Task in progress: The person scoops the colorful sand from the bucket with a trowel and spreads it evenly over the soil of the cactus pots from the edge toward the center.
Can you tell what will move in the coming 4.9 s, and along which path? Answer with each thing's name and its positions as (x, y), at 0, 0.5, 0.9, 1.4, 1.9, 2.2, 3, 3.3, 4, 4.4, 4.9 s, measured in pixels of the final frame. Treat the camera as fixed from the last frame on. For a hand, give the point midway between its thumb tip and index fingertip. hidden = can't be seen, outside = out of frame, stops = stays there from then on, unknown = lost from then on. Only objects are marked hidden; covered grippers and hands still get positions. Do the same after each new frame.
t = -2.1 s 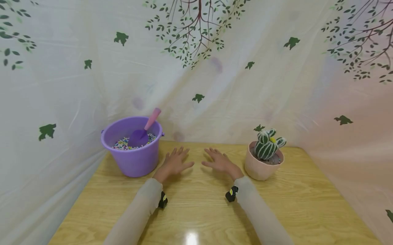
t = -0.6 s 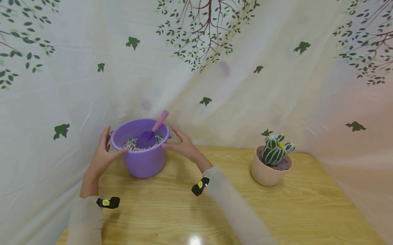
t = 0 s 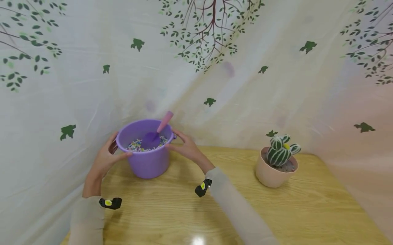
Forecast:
purple plastic bucket: (146, 150) (162, 150) (185, 150) (204, 151) (208, 152) stops
purple trowel with pink handle: (157, 133) (173, 133) (195, 134) (214, 135) (218, 136) (218, 136) (218, 136) (216, 137) (218, 136) (218, 137) (223, 133)
left hand: (125, 142) (143, 141) (166, 141) (187, 142) (192, 142) (192, 141) (192, 136) stops
right hand: (169, 136) (185, 137) (208, 139) (229, 142) (234, 143) (234, 143) (230, 118) (228, 123) (225, 116) (223, 122) (226, 119)

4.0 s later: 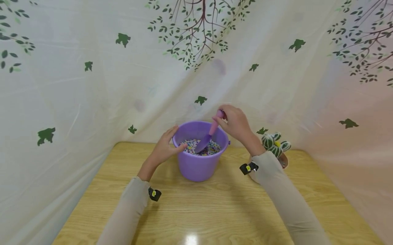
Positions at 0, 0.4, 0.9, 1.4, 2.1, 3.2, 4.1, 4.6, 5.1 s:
purple trowel with pink handle: (210, 135) (210, 136) (215, 133) (218, 134) (213, 138) (209, 137) (210, 141) stops
right hand: (217, 115) (215, 121) (218, 118) (224, 120) (222, 130) (217, 130) (222, 135) (219, 135) (217, 137)

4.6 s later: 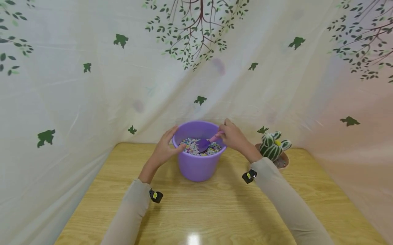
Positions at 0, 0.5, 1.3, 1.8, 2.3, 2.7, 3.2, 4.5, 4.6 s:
purple trowel with pink handle: (209, 141) (209, 141) (209, 140) (209, 141) (209, 140) (209, 138) (210, 135) (214, 131) (215, 131)
right hand: (219, 135) (217, 136) (216, 134) (216, 133) (218, 132) (219, 132) (223, 130) (228, 127) (229, 127)

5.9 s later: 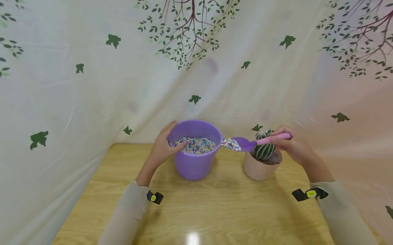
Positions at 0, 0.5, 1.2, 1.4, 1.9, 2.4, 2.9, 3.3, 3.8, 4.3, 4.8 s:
purple trowel with pink handle: (255, 143) (273, 151) (293, 156) (295, 157) (295, 158) (294, 157) stops
left hand: (182, 133) (226, 142) (246, 149) (249, 148) (254, 152) stops
right hand: (272, 139) (289, 146) (310, 150) (312, 152) (312, 153) (310, 152) (309, 152) (308, 150) (308, 149) (308, 150) (305, 148)

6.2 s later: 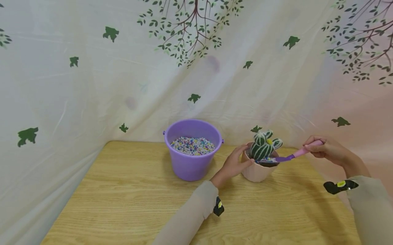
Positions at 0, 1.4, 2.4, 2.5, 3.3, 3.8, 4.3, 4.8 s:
purple trowel with pink handle: (292, 156) (292, 156) (300, 152) (299, 150) (257, 128) (217, 129) (213, 128) (209, 133)
left hand: (251, 153) (251, 152) (252, 153) (252, 153) (208, 127) (170, 131) stops
right hand: (306, 148) (308, 149) (319, 146) (319, 144) (276, 124) (229, 124) (216, 126) (213, 130)

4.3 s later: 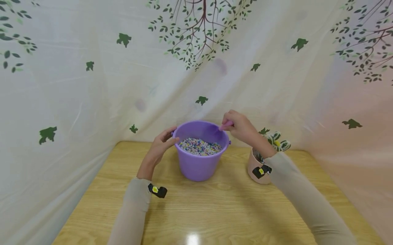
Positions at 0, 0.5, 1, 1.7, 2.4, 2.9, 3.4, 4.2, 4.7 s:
purple trowel with pink handle: (220, 129) (216, 134) (212, 138) (213, 141) (212, 140) (212, 138) (211, 134) (225, 128) (253, 126)
right hand: (223, 128) (221, 132) (218, 133) (222, 136) (224, 133) (225, 132) (225, 128) (242, 121) (273, 120)

